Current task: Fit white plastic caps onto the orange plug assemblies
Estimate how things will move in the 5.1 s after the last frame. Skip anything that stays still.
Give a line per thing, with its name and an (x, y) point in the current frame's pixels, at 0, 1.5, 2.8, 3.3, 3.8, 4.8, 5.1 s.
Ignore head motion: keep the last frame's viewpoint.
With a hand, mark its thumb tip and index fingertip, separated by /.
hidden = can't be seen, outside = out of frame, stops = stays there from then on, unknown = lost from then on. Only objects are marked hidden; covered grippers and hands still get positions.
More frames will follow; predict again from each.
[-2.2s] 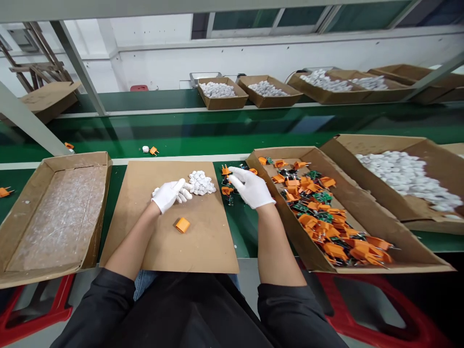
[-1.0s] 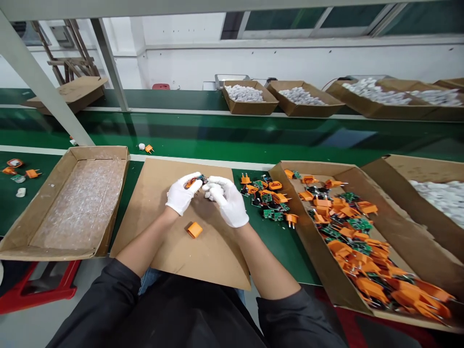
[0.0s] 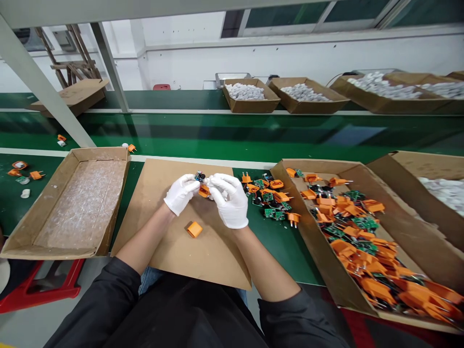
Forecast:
orange plug assembly with circuit board: (204, 189) (209, 192) (202, 199) (199, 208) (197, 209) (210, 206) (213, 204)
white plastic cap: (208, 182) hidden hidden (207, 194) (207, 192) stops
left hand: (202, 182)/(198, 180) (211, 195)/(205, 181) unknown
right hand: (210, 188)/(206, 181) (212, 190)/(206, 188) (201, 191)/(204, 179) (204, 199)/(200, 188) unknown

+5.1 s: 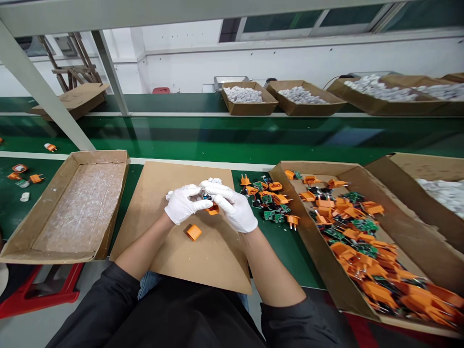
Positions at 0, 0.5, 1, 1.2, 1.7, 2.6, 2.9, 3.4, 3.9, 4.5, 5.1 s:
orange plug assembly with circuit board: (212, 207) (212, 209) (214, 215) (215, 217) (215, 217) (212, 211) (207, 217) (211, 211) (205, 191) (192, 187) (189, 184)
white plastic cap: (208, 194) (209, 197) (210, 201) (211, 203) (211, 204) (212, 199) (207, 202) (207, 196) hidden hidden (204, 191)
left hand: (213, 202)/(202, 203) (214, 203)/(207, 205) (212, 210)/(208, 200) (214, 209)/(204, 206) (217, 212)/(204, 205) (213, 214)/(215, 197) (211, 210)/(208, 200) (210, 202)/(205, 203) unknown
right hand: (212, 197)/(203, 191) (212, 200)/(206, 194) (217, 197)/(203, 193) (219, 201)/(203, 192) (212, 202)/(203, 192) (208, 201)/(201, 188) (213, 201)/(198, 188) (210, 196)/(199, 185) (208, 198)/(206, 189) (199, 201)/(197, 192) (205, 197)/(199, 182)

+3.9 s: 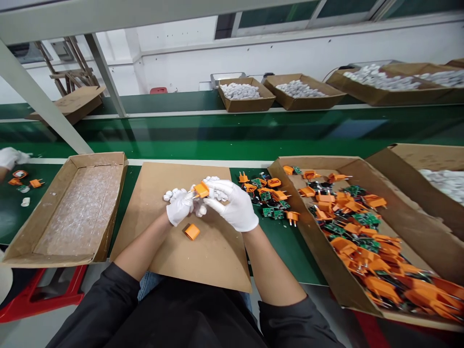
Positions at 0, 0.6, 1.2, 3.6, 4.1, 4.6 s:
orange plug assembly with circuit board: (201, 190) (188, 186) (185, 184) (189, 188) (187, 192) (188, 192)
white plastic cap: hidden hidden (200, 190) hidden (203, 200) (204, 200)
right hand: (204, 197)/(202, 188) (195, 200)/(194, 191) (201, 196)/(195, 182) (198, 202)/(190, 191) (197, 203)/(193, 188) (197, 202)/(193, 194)

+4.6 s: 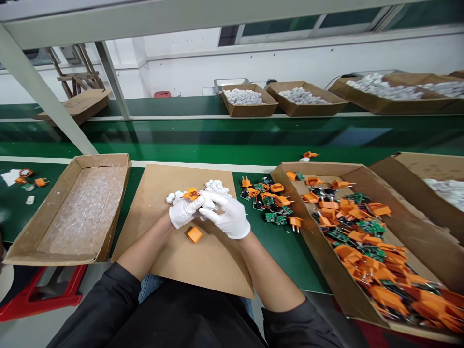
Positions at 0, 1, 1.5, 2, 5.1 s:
orange plug assembly with circuit board: (192, 194) (183, 195) (182, 195) (185, 193) (187, 191)
white plastic cap: (208, 203) (203, 191) (202, 191) hidden (205, 192)
left hand: (204, 200)/(201, 209) (205, 195)/(203, 188) unknown
right hand: (201, 205)/(197, 197) (206, 198)/(208, 188) (206, 199)/(203, 187) (203, 201)/(201, 186) (204, 198)/(208, 184)

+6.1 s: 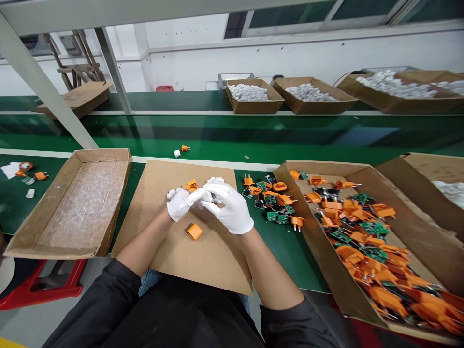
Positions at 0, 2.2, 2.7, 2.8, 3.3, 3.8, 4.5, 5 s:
orange plug assembly with circuit board: (191, 186) (186, 193) (189, 187) (190, 184) (180, 189) (173, 187) (208, 148) (189, 150)
white plastic cap: (207, 195) (203, 189) (203, 196) (203, 196) (194, 194) (206, 168) (212, 154) (192, 156)
left hand: (208, 192)/(201, 201) (207, 192)/(204, 188) (206, 191)/(201, 203) (202, 188)/(201, 205) (202, 186)/(205, 211) (202, 183)/(203, 206) (168, 164)/(181, 166) (192, 182)/(190, 173)
right hand: (202, 197)/(200, 195) (207, 195)/(204, 185) (203, 199)/(201, 196) (203, 198)/(203, 199) (203, 199)/(200, 185) (201, 197)/(198, 185) (212, 152)/(215, 145) (187, 199)/(189, 197)

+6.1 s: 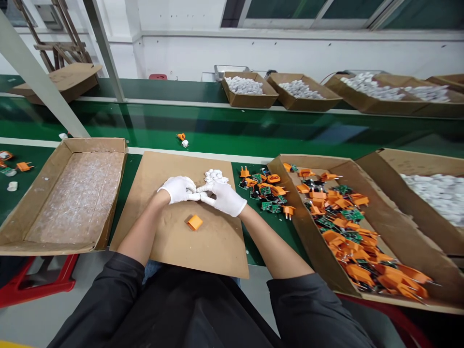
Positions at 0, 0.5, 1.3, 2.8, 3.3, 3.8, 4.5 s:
orange plug assembly with circuit board: hidden hidden hidden hidden (247, 180) (243, 176) (204, 174)
left hand: (200, 198)/(197, 197) (199, 198)/(199, 195) (199, 194)/(199, 189) (206, 175)/(206, 187) (205, 178)/(205, 187) (209, 187)/(210, 176) (196, 169)/(196, 158)
right hand: (200, 196)/(196, 195) (236, 182)/(230, 176) (221, 189)/(224, 184) (251, 172)/(246, 167) (253, 181)/(243, 174) (249, 173)/(241, 165) (212, 173)/(212, 161)

